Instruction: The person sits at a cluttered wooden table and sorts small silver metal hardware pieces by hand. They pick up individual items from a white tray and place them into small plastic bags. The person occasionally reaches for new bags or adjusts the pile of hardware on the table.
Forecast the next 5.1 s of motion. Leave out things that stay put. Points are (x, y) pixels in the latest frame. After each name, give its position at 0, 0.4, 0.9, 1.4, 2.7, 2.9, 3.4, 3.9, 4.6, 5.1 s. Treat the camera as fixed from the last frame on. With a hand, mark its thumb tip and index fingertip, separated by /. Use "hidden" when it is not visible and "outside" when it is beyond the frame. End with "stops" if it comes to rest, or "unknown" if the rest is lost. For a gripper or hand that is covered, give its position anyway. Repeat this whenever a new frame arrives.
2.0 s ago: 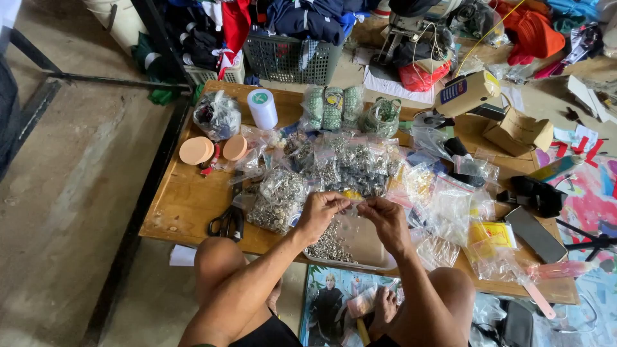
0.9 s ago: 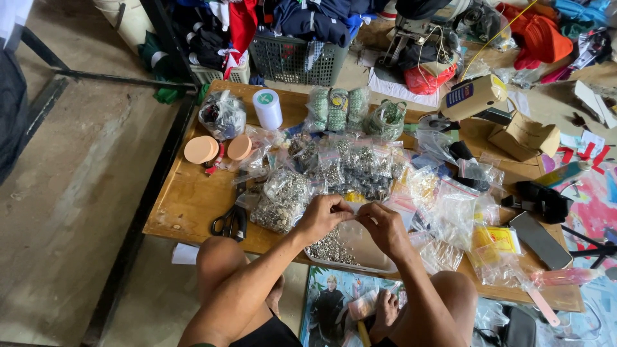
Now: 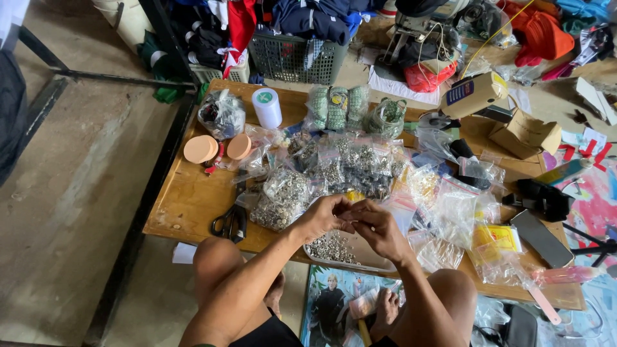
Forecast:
small clear plastic zip bag: (349, 216) (348, 215) (342, 216) (338, 215) (337, 214) (344, 214) (344, 218) (348, 209) (339, 209) (348, 217)
left hand: (356, 232)/(354, 212) (360, 231)/(353, 210) (357, 222)/(355, 215) (353, 219)/(353, 217) (351, 218)/(350, 206) (356, 224)/(354, 210) (357, 230)/(354, 215) (354, 214)/(349, 205) (348, 209)/(345, 200) (359, 230)/(356, 212)
right hand: (349, 223)/(341, 221) (353, 217)/(348, 217) (350, 216)/(344, 210) (347, 218)/(342, 210) (355, 228)/(352, 221) (364, 216)/(364, 208) (354, 219)/(349, 214) (361, 216)/(360, 210) (343, 241)/(336, 237) (360, 219)/(359, 210)

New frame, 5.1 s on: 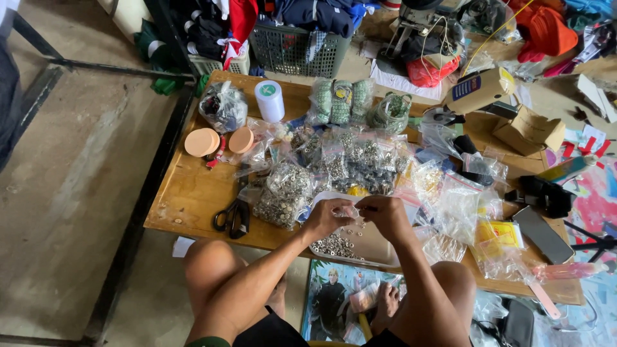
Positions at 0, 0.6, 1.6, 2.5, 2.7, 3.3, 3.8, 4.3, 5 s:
small clear plastic zip bag: (347, 212) (345, 213) (337, 203) (351, 207) (340, 203) (344, 209) (346, 214) (347, 213) (350, 220)
left hand: (358, 225)/(355, 207) (357, 225)/(355, 209) (346, 207)/(344, 198) (353, 214)/(353, 202) (349, 207)/(348, 197) (352, 210)/(350, 203) (357, 225)/(358, 210) (357, 224)/(355, 210) (354, 220)/(355, 215)
right hand: (359, 214)/(358, 205) (357, 210)/(352, 203) (342, 233)/(340, 229) (365, 206)/(363, 199) (341, 237)/(346, 221) (360, 218)/(356, 212) (356, 218)/(352, 212) (357, 211)/(352, 204) (359, 217)/(361, 216)

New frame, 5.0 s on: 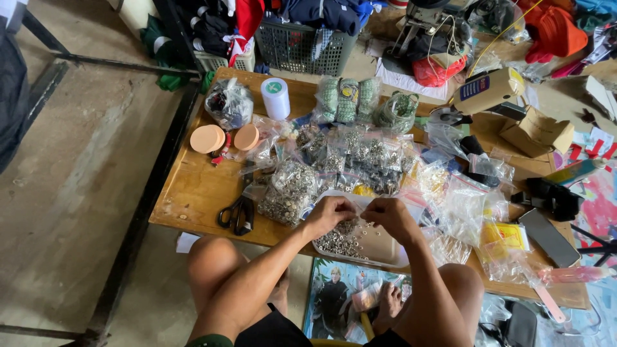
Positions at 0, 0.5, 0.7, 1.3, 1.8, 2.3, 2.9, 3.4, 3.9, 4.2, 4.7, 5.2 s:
small clear plastic zip bag: (354, 219) (356, 214) (355, 218) (355, 217) (336, 182) (342, 170) (350, 171) stops
small clear plastic zip bag: hidden hidden hidden hidden hidden hidden hidden (432, 255) (414, 210) (370, 224) (371, 217) (375, 208)
left hand: (359, 218)/(359, 214) (359, 213)/(359, 213) (358, 214)/(358, 214) (357, 212)/(358, 212) (341, 184)/(337, 191) (332, 168)/(334, 170) (336, 203)/(334, 200) (344, 212)/(337, 208) (359, 210)/(357, 203) (367, 213)/(366, 201) (375, 214)/(375, 206) (372, 196)/(374, 194)
right hand: (364, 215)/(365, 215) (361, 218)/(360, 208) (358, 217)/(358, 210) (364, 207)/(363, 210) (381, 193)/(379, 189) (386, 198)/(384, 195) (410, 209)/(409, 207) (410, 236)/(409, 236) (425, 202)/(428, 200) (382, 212)/(382, 213) (377, 211)/(375, 196) (384, 198)/(381, 198)

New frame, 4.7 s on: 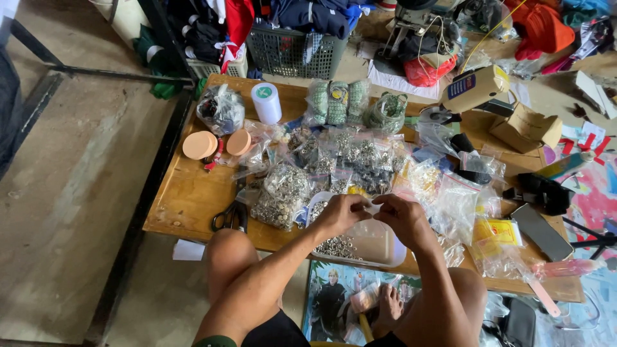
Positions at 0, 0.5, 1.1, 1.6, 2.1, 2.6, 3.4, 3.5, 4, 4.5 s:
small clear plastic zip bag: (369, 222) (373, 213) (363, 213) (366, 211) (366, 210) (362, 211) (353, 211) stops
left hand: (373, 219)/(373, 211) (369, 202)/(372, 199) (372, 207)/(365, 205) (370, 202)/(367, 205) (373, 201)/(370, 203) (374, 205)/(364, 205) (356, 201)/(354, 204) (355, 202)/(353, 204) (360, 203)/(357, 204) (364, 212)/(354, 208)
right hand: (375, 216)/(373, 201) (381, 203)/(378, 203) (368, 210)/(372, 195) (373, 206)/(375, 192) (371, 207)/(373, 191) (369, 206)/(370, 197) (358, 206)/(361, 192) (358, 207)/(358, 195) (357, 206)/(359, 193) (356, 213)/(357, 203)

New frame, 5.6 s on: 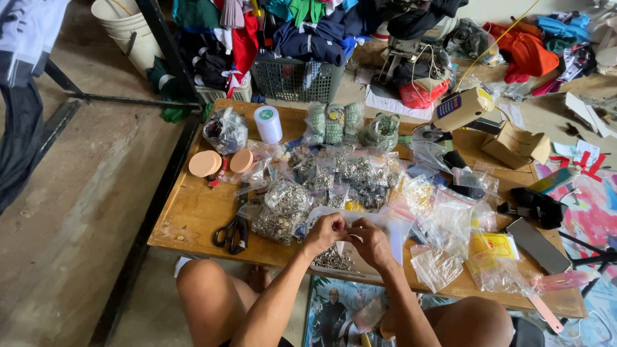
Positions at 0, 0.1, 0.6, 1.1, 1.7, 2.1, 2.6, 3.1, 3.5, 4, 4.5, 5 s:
small clear plastic zip bag: (347, 234) (348, 234) (343, 233) (343, 231) (327, 225) (330, 224) (331, 223) (343, 234) (340, 230) (333, 229) (334, 226) (342, 233)
left hand: (355, 238)/(343, 234) (358, 240)/(348, 229) (355, 239)/(349, 224) (355, 238)/(350, 229) (337, 222)/(332, 216) (339, 225)/(333, 216) (340, 223)/(336, 211) (356, 245)/(355, 228) (351, 241)/(350, 222) (343, 231)/(340, 219) (343, 230)/(342, 218) (348, 241)/(349, 225)
right hand: (346, 239)/(343, 233) (351, 235)/(347, 232) (342, 236)/(344, 233) (348, 231)/(341, 224) (316, 267)/(315, 248) (328, 247)/(329, 242) (332, 248)/(336, 243) (359, 228)/(360, 220) (354, 226)/(347, 218) (333, 260)/(336, 244) (334, 260)/(333, 259) (355, 232)/(353, 224)

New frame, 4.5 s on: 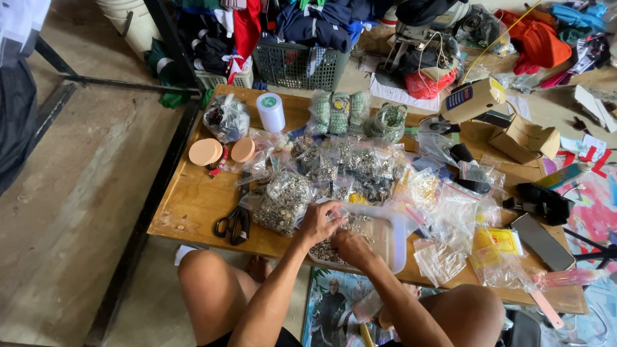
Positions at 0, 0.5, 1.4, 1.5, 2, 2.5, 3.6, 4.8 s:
left hand: (345, 219)/(344, 207) (350, 230)/(351, 214) (355, 224)/(355, 212) (355, 222)/(355, 210) (354, 227)/(353, 212) (350, 231)/(351, 214) (353, 224)/(353, 214) (350, 221)/(352, 211)
right hand: (335, 249)/(333, 248) (357, 221)/(356, 213) (330, 249)/(341, 237) (334, 246)/(342, 247) (355, 244)/(354, 241) (352, 222)/(348, 216) (334, 260)/(330, 260) (349, 246)/(349, 235)

